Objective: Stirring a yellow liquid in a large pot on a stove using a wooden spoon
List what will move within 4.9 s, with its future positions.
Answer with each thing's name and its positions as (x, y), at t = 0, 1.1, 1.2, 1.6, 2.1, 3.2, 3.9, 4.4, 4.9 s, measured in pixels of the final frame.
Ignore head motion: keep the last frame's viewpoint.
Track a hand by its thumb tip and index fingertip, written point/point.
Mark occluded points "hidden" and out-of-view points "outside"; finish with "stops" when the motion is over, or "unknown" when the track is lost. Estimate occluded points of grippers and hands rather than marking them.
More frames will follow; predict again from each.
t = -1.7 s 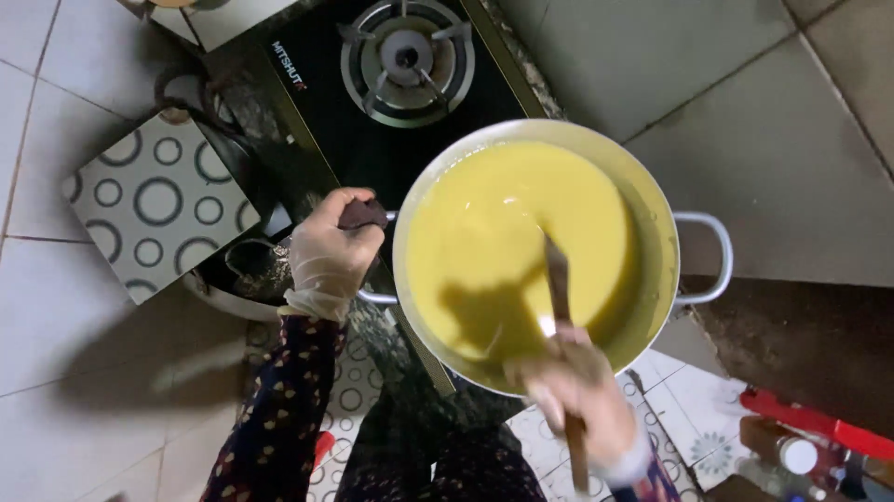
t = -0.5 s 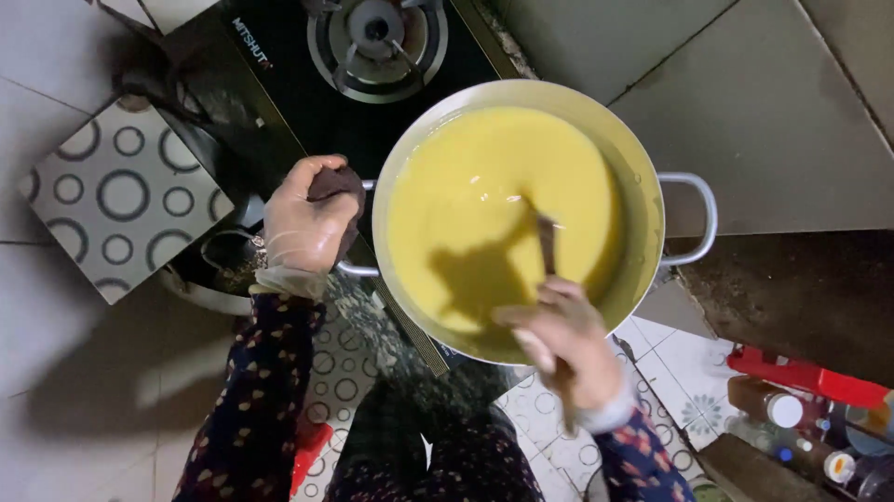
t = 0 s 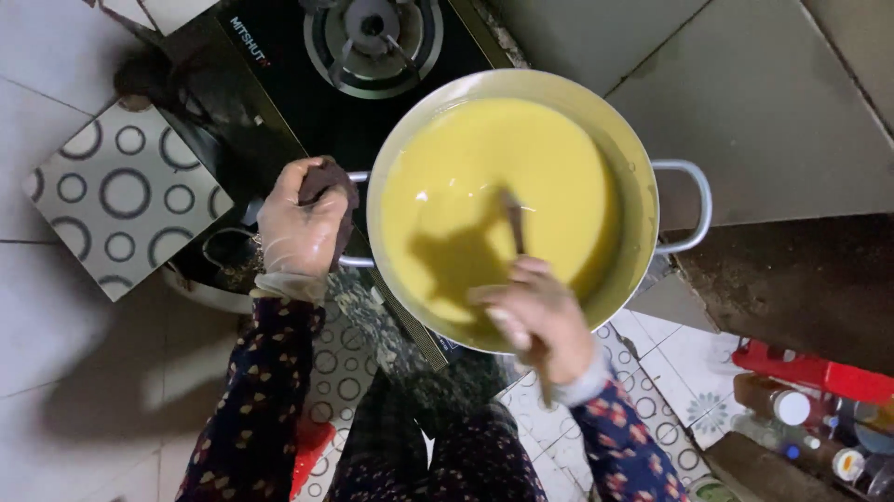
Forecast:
wooden spoon: (529, 290) (571, 358) (486, 333) (535, 293) (464, 299) (558, 356) (597, 304) (581, 341) (529, 334)
dark brown cloth: (328, 190) (322, 190) (321, 188) (311, 191) (300, 190) (324, 248) (347, 265) stops
left hand: (338, 185)/(330, 166) (339, 186)/(341, 171) (339, 187)/(343, 171) (339, 186)/(344, 169) (337, 196)/(341, 167) (338, 247)/(336, 214) (351, 263)/(333, 228) (350, 261)/(334, 229) (357, 263)/(349, 230)
right hand: (495, 340)/(471, 318) (569, 360)/(535, 343) (488, 351)/(452, 339) (510, 299)/(493, 293) (431, 317)/(427, 310) (513, 384)/(535, 359) (558, 337)/(539, 337) (547, 399)/(556, 386) (491, 361)/(489, 359)

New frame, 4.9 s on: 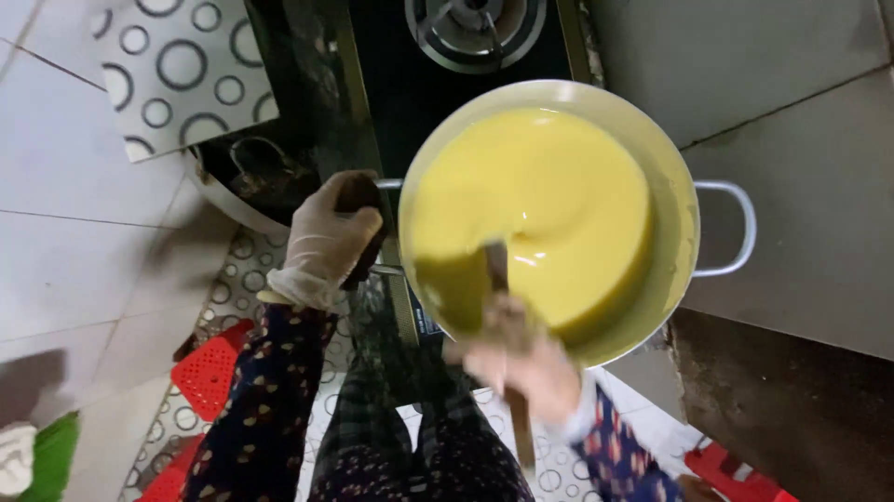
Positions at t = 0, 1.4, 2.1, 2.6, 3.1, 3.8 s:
wooden spoon: (508, 346) (538, 283) (613, 437) (536, 345) (528, 329) (513, 404)
dark brown cloth: (360, 204) (353, 198) (348, 209) (326, 257) (344, 360) (339, 345)
left hand: (368, 212)/(373, 179) (362, 211)/(369, 176) (360, 208)/(372, 181) (353, 244)/(375, 222) (353, 336)/(360, 320) (377, 211)/(377, 161)
right hand: (461, 358)/(460, 354) (486, 294)/(485, 274) (610, 472)/(620, 426) (516, 377)/(524, 350) (502, 361)/(511, 335) (480, 456)/(499, 396)

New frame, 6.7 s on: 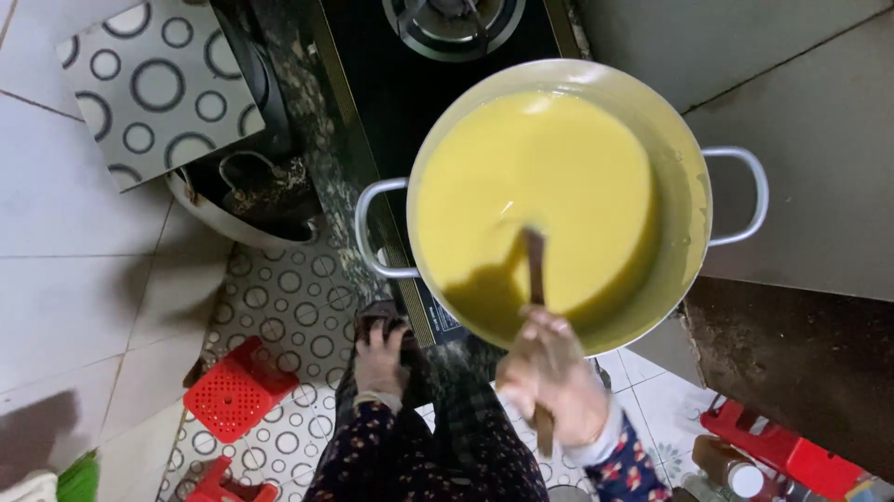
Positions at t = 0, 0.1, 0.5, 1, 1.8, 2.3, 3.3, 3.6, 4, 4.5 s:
wooden spoon: (539, 335) (586, 336) (509, 331) (458, 318) (502, 324) (523, 353) (576, 318) (522, 357) (560, 394) (555, 383)
dark brown cloth: (380, 326) (377, 330) (375, 181) (399, 338) (349, 217) (315, 180) (396, 149) stops
left hand: (412, 362)/(402, 325) (374, 342)/(375, 313) (376, 185)/(385, 187) (422, 391)/(422, 391) (350, 271)/(367, 240) (304, 208)/(317, 168) (393, 168)/(381, 138) (396, 165)/(376, 140) (393, 155)/(369, 136) (392, 158)/(368, 140)
right hand: (525, 369)/(531, 361) (552, 368)/(550, 400) (467, 381)/(475, 403) (407, 357)/(411, 375) (443, 379)/(430, 411) (471, 421)/(466, 440) (534, 379)/(535, 374) (502, 406)/(513, 433) (539, 467)/(546, 483) (521, 423)/(541, 448)

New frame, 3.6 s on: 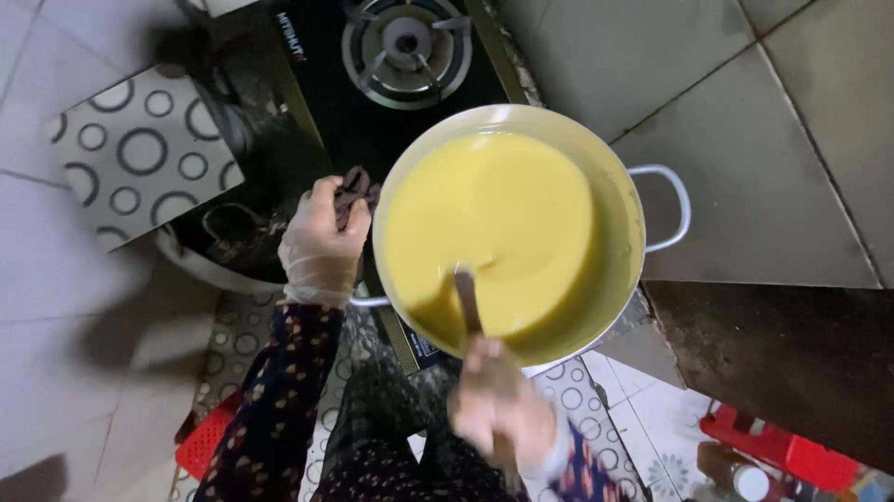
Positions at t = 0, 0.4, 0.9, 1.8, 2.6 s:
wooden spoon: (485, 370) (519, 399) (515, 390) (529, 376) (584, 357)
right hand: (469, 416)/(481, 441) (503, 469)/(514, 485) (486, 430)/(508, 452) (495, 453)/(520, 459) (562, 394)/(557, 417)

